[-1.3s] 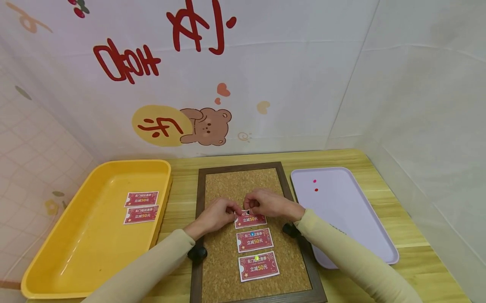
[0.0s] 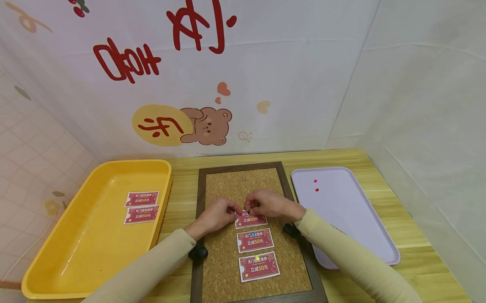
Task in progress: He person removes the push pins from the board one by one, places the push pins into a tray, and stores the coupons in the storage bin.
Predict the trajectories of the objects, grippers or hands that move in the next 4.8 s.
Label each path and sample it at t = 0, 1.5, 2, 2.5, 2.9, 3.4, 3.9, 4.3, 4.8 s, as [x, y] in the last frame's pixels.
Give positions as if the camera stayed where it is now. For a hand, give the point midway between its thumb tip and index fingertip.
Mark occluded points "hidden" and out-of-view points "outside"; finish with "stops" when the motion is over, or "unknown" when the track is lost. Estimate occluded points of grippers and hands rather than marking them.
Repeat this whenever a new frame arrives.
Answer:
red coupon: [251, 220] [251, 220] [251, 219] [250, 212] [249, 205] [238, 194] [220, 192] [196, 188] [170, 191]
black push pin: [249, 212] [250, 212] [251, 212] [259, 199] [267, 191] [275, 186] [287, 183] [296, 182] [305, 183]
left hand: [237, 217] [238, 217] [239, 216] [239, 203] [238, 198] [225, 186] [205, 182] [179, 179] [149, 183]
right hand: [249, 214] [249, 214] [251, 214] [261, 200] [268, 192] [277, 188] [289, 186] [300, 185] [309, 185]

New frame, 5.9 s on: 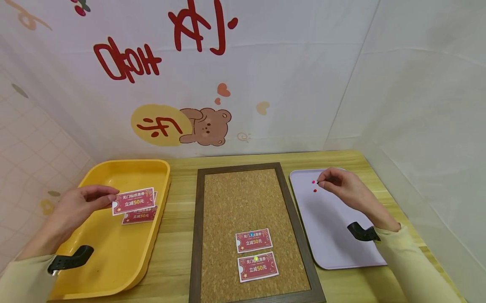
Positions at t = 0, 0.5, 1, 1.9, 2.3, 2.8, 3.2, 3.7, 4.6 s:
red coupon: [134, 201] [130, 209] [132, 214] [136, 219] stops
black push pin: [317, 183] [319, 186] [318, 190] [316, 197] [316, 200] stops
left hand: [111, 196] [110, 205] [111, 210] [117, 216] [118, 216] [117, 211] [115, 197] [127, 192] [197, 213]
right hand: [321, 185] [322, 188] [321, 192] [321, 199] [320, 201] [320, 202] [321, 198] [315, 193] [291, 209]

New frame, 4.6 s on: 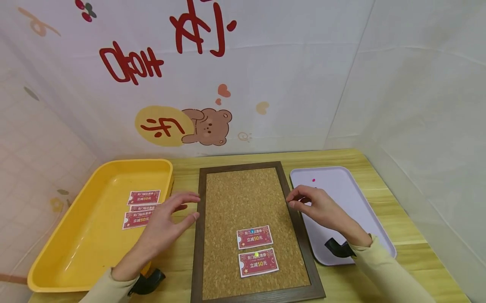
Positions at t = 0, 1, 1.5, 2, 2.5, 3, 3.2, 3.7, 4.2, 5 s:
left hand: [198, 209] [239, 234] stops
right hand: [290, 205] [262, 225] [255, 231] stops

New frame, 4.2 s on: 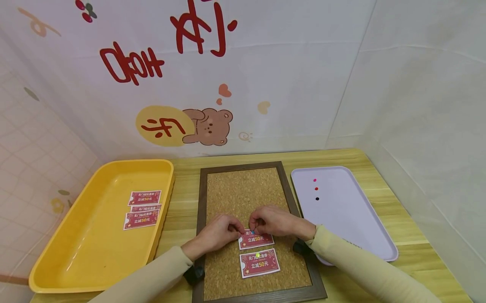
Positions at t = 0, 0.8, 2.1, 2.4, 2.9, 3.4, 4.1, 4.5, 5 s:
red coupon: [255, 239] [255, 239] [254, 238] [252, 234] [249, 228] [243, 221] [219, 208] [198, 202] [176, 201]
blue push pin: [253, 231] [253, 232] [254, 231] [259, 227] [264, 219] [273, 212] [294, 202] [306, 198] [319, 196]
left hand: [240, 237] [242, 236] [241, 233] [240, 229] [235, 222] [228, 214] [201, 203] [178, 197] [155, 196]
right hand: [254, 234] [254, 234] [256, 234] [259, 229] [264, 222] [275, 214] [297, 204] [311, 200] [322, 198]

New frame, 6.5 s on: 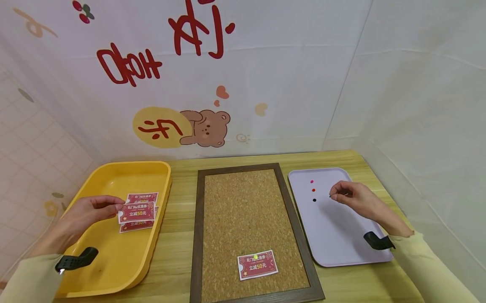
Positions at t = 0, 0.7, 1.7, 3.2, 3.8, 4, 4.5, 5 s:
left hand: [119, 208] [122, 211] [118, 207] [191, 214] [230, 243] [236, 249] [242, 262] [241, 268]
right hand: [334, 199] [336, 202] [330, 204] [304, 213] [284, 231] [277, 236] [268, 247] [258, 257]

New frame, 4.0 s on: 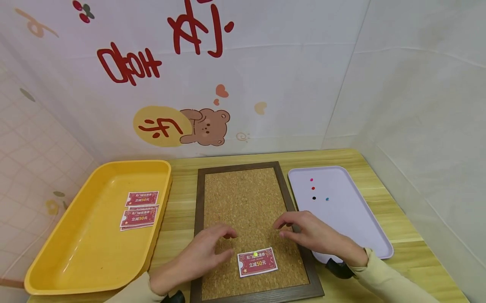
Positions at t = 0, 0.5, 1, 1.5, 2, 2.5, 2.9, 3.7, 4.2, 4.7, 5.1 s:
red coupon: [257, 263] [257, 263] [257, 263] [257, 263] [257, 263] [257, 263] [258, 264] [256, 263] [255, 260] [253, 252] [249, 248]
yellow push pin: [255, 253] [255, 253] [255, 253] [256, 254] [255, 254] [255, 254] [255, 254] [256, 254] [258, 252] [265, 242] [274, 234]
left hand: [236, 247] [242, 259] [241, 265] [242, 267] [242, 267] [242, 266] [243, 262] [243, 261] [240, 257] [238, 249] [234, 244]
right hand: [276, 234] [267, 245] [258, 255] [255, 259] [256, 257] [257, 257] [257, 257] [258, 257] [260, 256] [267, 244] [274, 235]

